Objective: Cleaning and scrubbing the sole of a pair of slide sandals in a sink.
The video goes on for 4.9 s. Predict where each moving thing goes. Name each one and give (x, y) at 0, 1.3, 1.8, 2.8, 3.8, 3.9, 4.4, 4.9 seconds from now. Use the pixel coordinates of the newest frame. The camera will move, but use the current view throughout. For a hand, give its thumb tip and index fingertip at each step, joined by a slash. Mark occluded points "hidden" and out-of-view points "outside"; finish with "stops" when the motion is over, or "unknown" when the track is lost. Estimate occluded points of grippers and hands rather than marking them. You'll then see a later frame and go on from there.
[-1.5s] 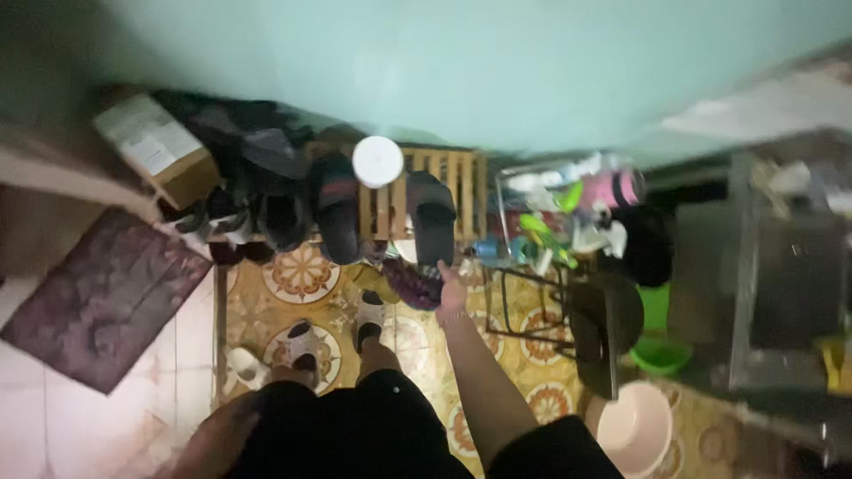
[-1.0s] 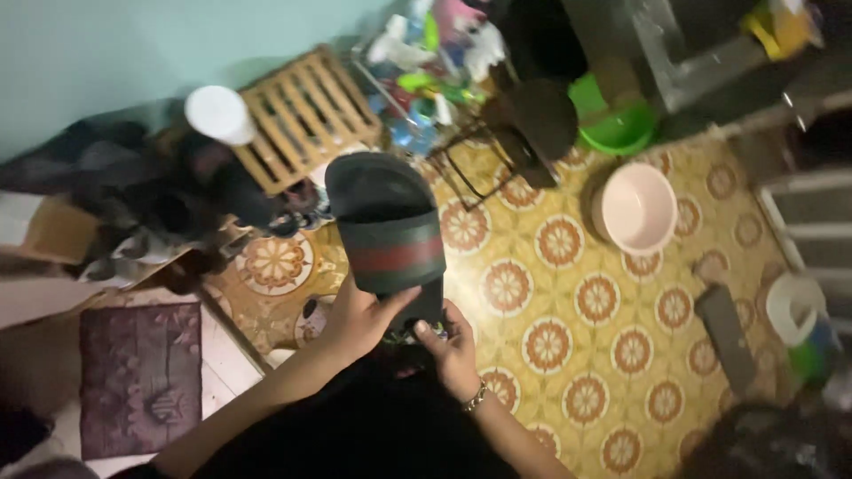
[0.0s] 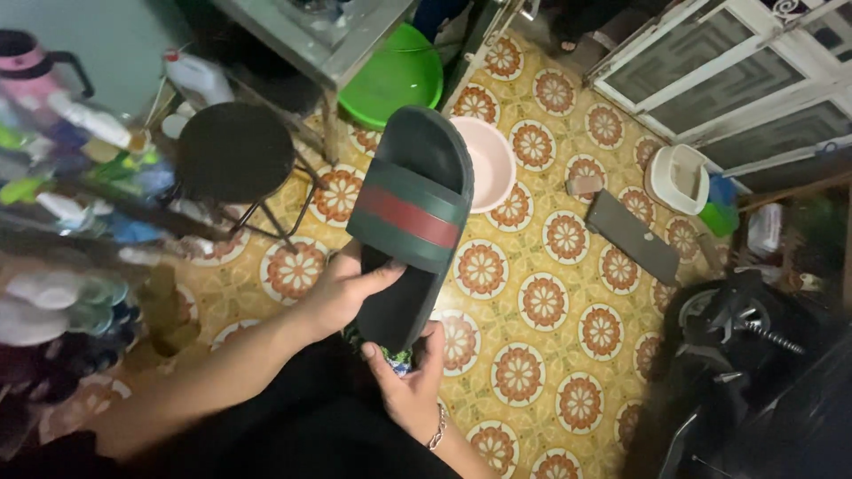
black slide sandal with green and red strap: (410, 226) (330, 327) (348, 176) (349, 137) outside outside (434, 48) outside
dark multicolored cloth: (386, 357) (427, 188) (271, 48) (271, 48) (271, 48) hidden hidden hidden
left hand: (398, 262)/(408, 242) (441, 299)/(400, 294) (451, 208)/(392, 165) (442, 180)/(423, 175) outside outside (619, 41)/outside unknown
right hand: (368, 348)/(402, 333) (439, 198)/(409, 145) (440, 34)/(440, 11) outside outside outside outside outside

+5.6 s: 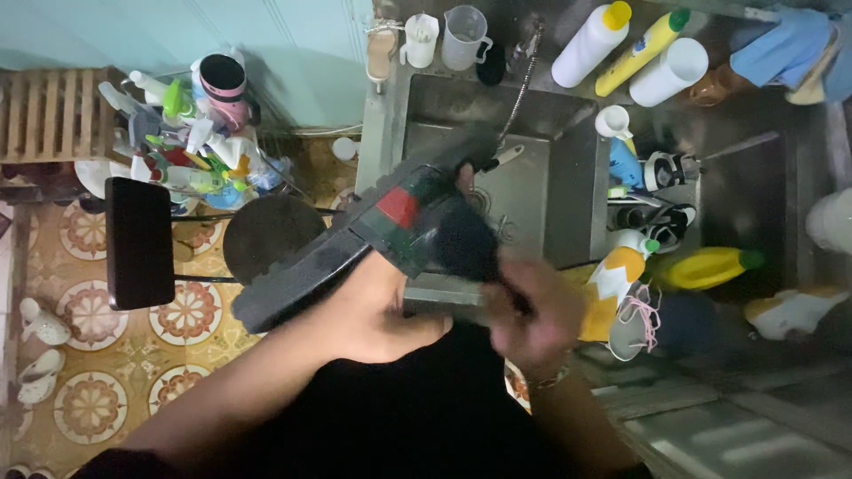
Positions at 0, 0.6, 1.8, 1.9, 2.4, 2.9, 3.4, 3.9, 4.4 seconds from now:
black slide sandal with green and red strap: (362, 237) (381, 219) (415, 223) (417, 221) (403, 224) (405, 233) (413, 223) (387, 209) (374, 263)
black scrub brush: (466, 243) (475, 226) (467, 246) (435, 291) (473, 262) (477, 240) (425, 280) (519, 245) (452, 260)
left hand: (440, 327)/(459, 253) (387, 312)/(411, 167) (285, 196)/(405, 133) (278, 192)/(407, 137) (252, 182)/(392, 141) (259, 184)/(400, 145) (274, 189)/(404, 143) (392, 232)/(377, 172) (345, 253)/(365, 252)
right hand: (490, 287)/(506, 262) (504, 264)/(516, 240) (489, 280)/(501, 258) (465, 311)/(475, 287) (496, 285)/(509, 268) (498, 273)/(512, 250) (462, 302)/(470, 282) (516, 269)/(515, 261) (470, 266)/(473, 260)

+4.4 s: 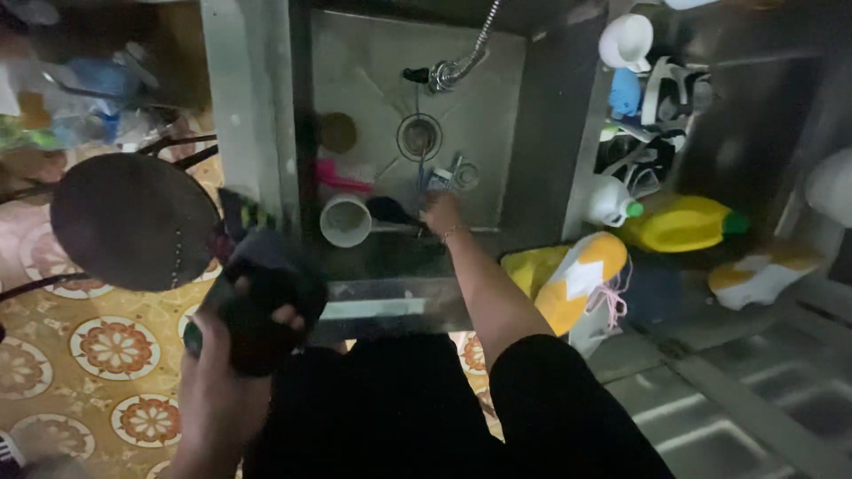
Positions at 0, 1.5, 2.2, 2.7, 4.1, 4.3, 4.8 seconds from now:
black slide sandal with green and red strap: (260, 303) (124, 322) outside outside outside outside outside
black scrub brush: (394, 213) (365, 244) stops
white and light blue toothbrush: hidden hidden (366, 225) (300, 336) outside outside outside
left hand: (205, 309)/(246, 282) outside/(152, 273) outside/(99, 355) outside/(141, 472) outside outside outside
right hand: (420, 207)/(424, 198) (353, 204)/(363, 200) (378, 233)/(374, 234) (353, 383)/(346, 351) outside outside outside

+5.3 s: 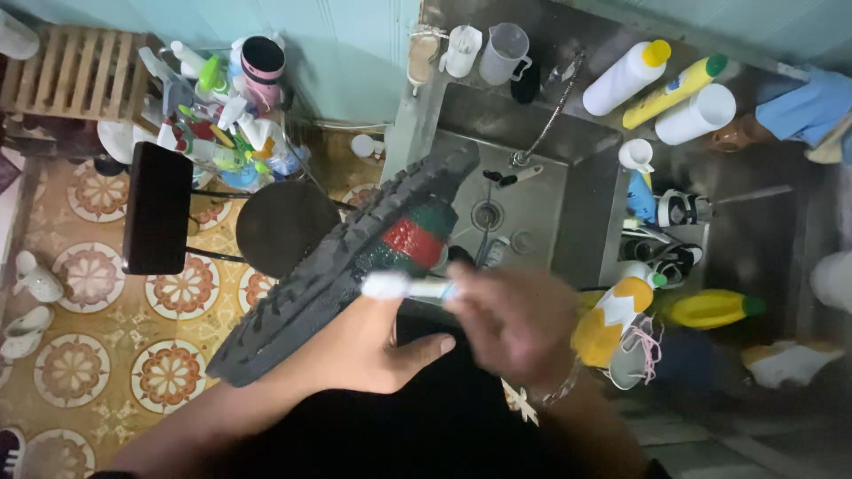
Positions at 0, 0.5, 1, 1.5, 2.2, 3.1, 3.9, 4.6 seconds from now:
black slide sandal with green and red strap: (349, 261) (353, 259) (358, 254) (369, 250) (386, 237) (378, 231) (393, 239) (393, 232)
white and light blue toothbrush: (409, 286) (466, 224) (450, 247) (415, 287) (475, 230) (459, 249) (437, 248) (445, 243)
left hand: (448, 342)/(459, 269) (446, 342)/(442, 248) (445, 360)/(454, 269) (443, 366)/(439, 215) (396, 339)/(418, 181) (395, 346)/(402, 172) (408, 351)/(422, 183) (411, 354)/(417, 176)
right hand: (473, 275)/(481, 252) (507, 247)/(506, 236) (475, 272)/(470, 264) (461, 293)/(464, 272) (488, 266)/(513, 258) (485, 265)/(498, 248) (477, 265)/(491, 253) (483, 263)/(494, 246)

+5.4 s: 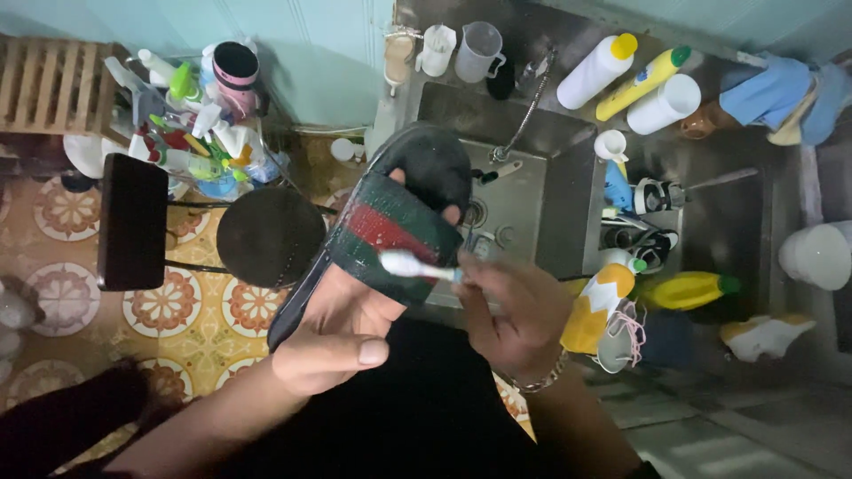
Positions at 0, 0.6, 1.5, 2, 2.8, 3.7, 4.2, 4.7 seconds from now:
black slide sandal with green and red strap: (382, 237) (381, 239) (377, 243) (379, 205) (388, 244) (399, 270) (408, 276) (412, 274)
white and light blue toothbrush: (421, 269) (425, 251) (458, 239) (484, 238) (446, 242) (426, 317) (466, 255) (484, 258)
left hand: (378, 353)/(398, 178) (395, 358)/(396, 182) (422, 369)/(423, 216) (305, 273)/(359, 144) (258, 228)/(392, 175) (279, 232)/(398, 212) (296, 238)/(414, 227) (298, 247)/(417, 218)
right hand: (465, 274)/(472, 260) (467, 266)/(479, 252) (487, 265)/(495, 252) (519, 260)/(532, 242) (488, 251)/(497, 237) (458, 312)/(462, 299) (509, 268)/(512, 263) (521, 272)/(525, 260)

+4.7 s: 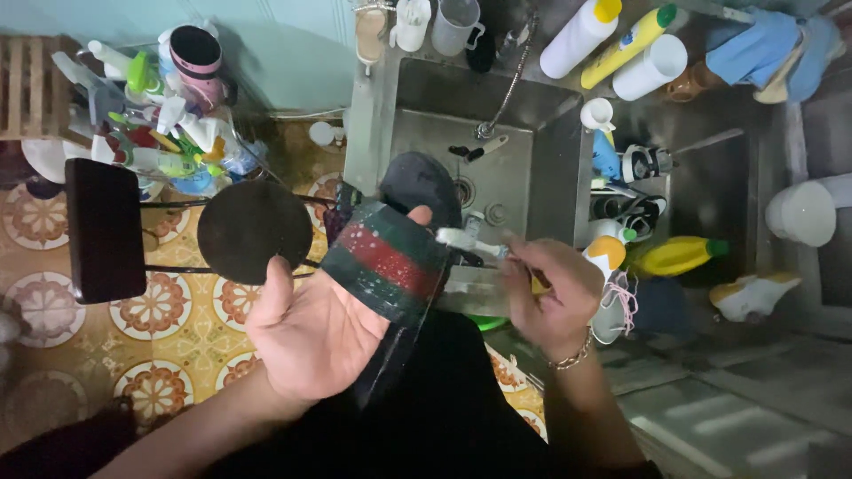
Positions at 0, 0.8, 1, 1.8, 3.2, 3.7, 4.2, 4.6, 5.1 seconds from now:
black slide sandal with green and red strap: (395, 269) (379, 236) (374, 238) (422, 221) (356, 216) (356, 223) (359, 208) (380, 175) (394, 151)
black scrub brush: (443, 250) (443, 250) (443, 250) (443, 250) (439, 215) (401, 235) (418, 231) (437, 185) (464, 190)
white and light blue toothbrush: (471, 243) (451, 243) (487, 206) (459, 258) hidden hidden hidden hidden hidden
left hand: (267, 254)/(397, 208) (325, 352)/(374, 203) (337, 340)/(365, 211) (402, 237)/(428, 196) (330, 234)/(368, 244) (329, 237)/(367, 239) (326, 225)/(375, 225) (351, 190)/(404, 194) (362, 164)/(413, 171)
right hand: (510, 254)/(513, 242) (489, 258)/(498, 245) (518, 233)/(526, 218) (410, 300)/(427, 256) (449, 263)/(452, 258) (408, 277)/(408, 268) (432, 262)/(433, 262) (461, 260)/(460, 242) (453, 243)/(456, 214)

